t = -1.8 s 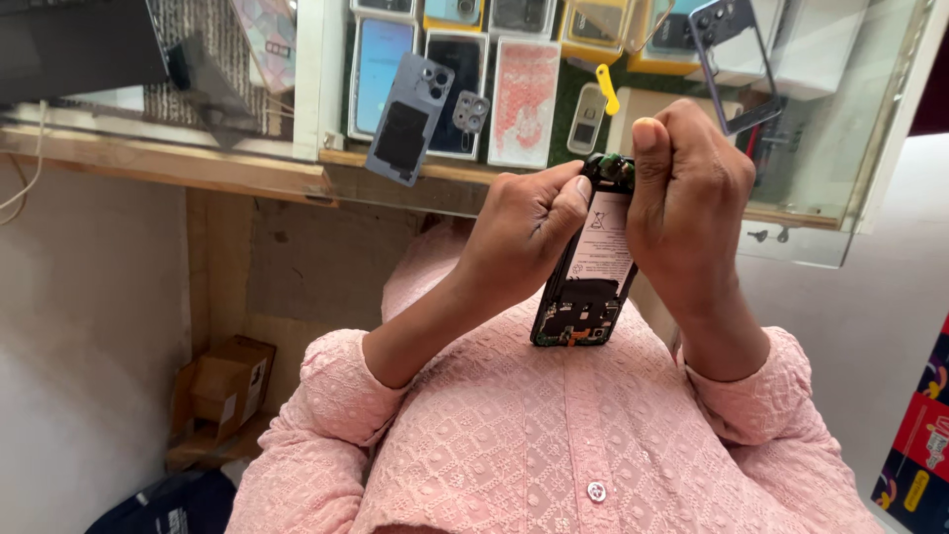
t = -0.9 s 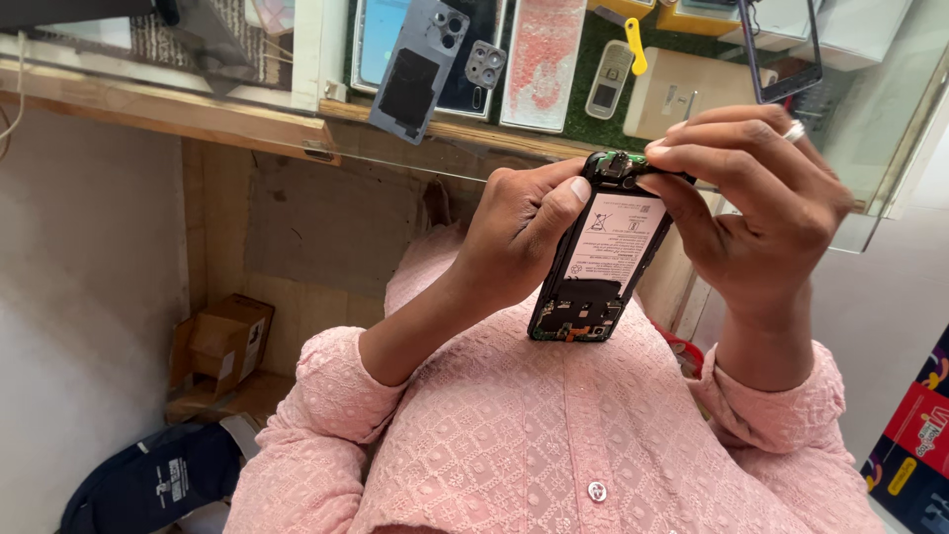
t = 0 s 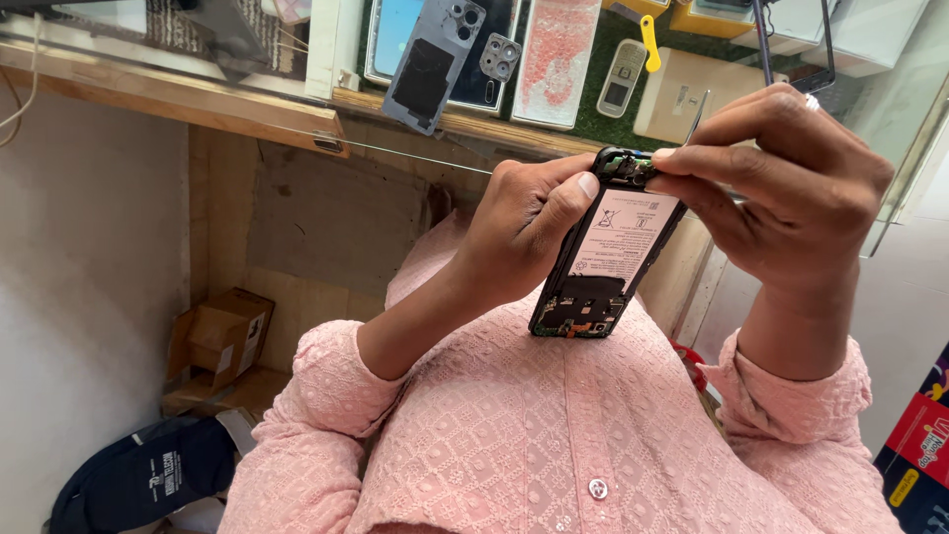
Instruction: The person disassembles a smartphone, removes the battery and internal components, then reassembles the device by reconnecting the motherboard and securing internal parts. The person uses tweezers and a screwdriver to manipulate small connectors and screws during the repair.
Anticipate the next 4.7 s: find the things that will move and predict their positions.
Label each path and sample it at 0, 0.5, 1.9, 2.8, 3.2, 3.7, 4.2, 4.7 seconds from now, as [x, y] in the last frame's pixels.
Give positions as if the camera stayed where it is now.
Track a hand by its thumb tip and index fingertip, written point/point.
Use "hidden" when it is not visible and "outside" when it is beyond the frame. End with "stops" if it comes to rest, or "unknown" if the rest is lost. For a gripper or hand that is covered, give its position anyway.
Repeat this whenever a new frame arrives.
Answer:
opened black smartphone: [609, 245] [603, 255] [604, 254] [619, 270] [619, 273] [627, 274] [635, 276] [642, 284]
left hand: [589, 173]/[625, 182] [602, 175]/[588, 217] [596, 177]/[581, 217] [611, 201]/[581, 244] [623, 208]/[640, 210] [629, 223]/[622, 235] [632, 232]/[601, 251] [643, 250]/[612, 260]
right hand: [643, 173]/[666, 149] [637, 188]/[658, 167] [656, 170]/[669, 150] [670, 200]/[688, 168] [674, 212]/[673, 199] [672, 230]/[668, 202] [665, 232]/[663, 203] [664, 234]/[673, 212]

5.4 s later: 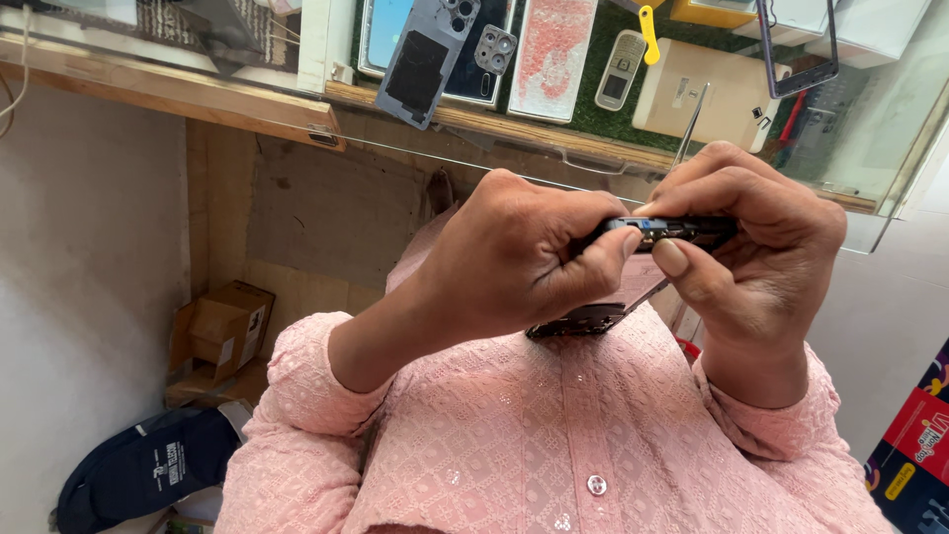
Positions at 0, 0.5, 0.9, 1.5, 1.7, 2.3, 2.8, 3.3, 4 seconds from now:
opened black smartphone: [629, 279] [629, 279] [635, 280] [630, 276] [615, 271] [577, 256] [595, 282] [605, 291] [605, 292]
metal tweezers: [691, 125] [691, 125] [691, 125] [691, 125] [691, 125] [696, 122] [779, 112] [769, 214] [752, 224]
left hand: [629, 238]/[597, 258] [632, 235]/[601, 257] [631, 239]/[588, 257] [622, 232]/[585, 249] [614, 199]/[582, 240] [544, 158]/[573, 165] [573, 193]/[601, 202] [598, 214]/[623, 218] [605, 216]/[627, 221]
right hand: [653, 237]/[658, 209] [658, 229]/[660, 203] [662, 233]/[660, 208] [648, 223]/[649, 214] [654, 204]/[647, 183] [665, 103]/[701, 93] [743, 76]/[765, 54] [769, 230]/[823, 208] [708, 239]/[771, 215]

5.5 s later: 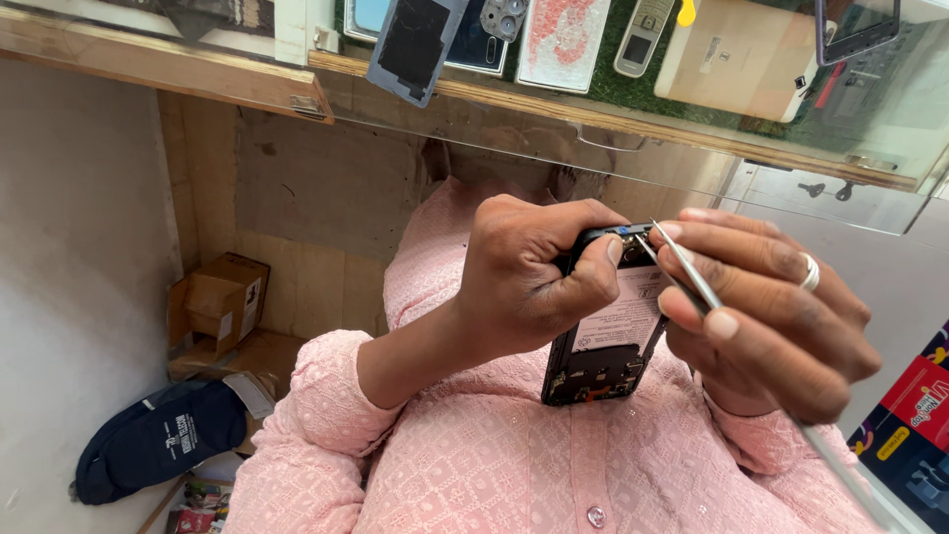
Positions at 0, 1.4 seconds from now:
metal tweezers: [744, 347] [797, 277]
right hand: [655, 296]/[731, 302] [729, 249]/[772, 240]

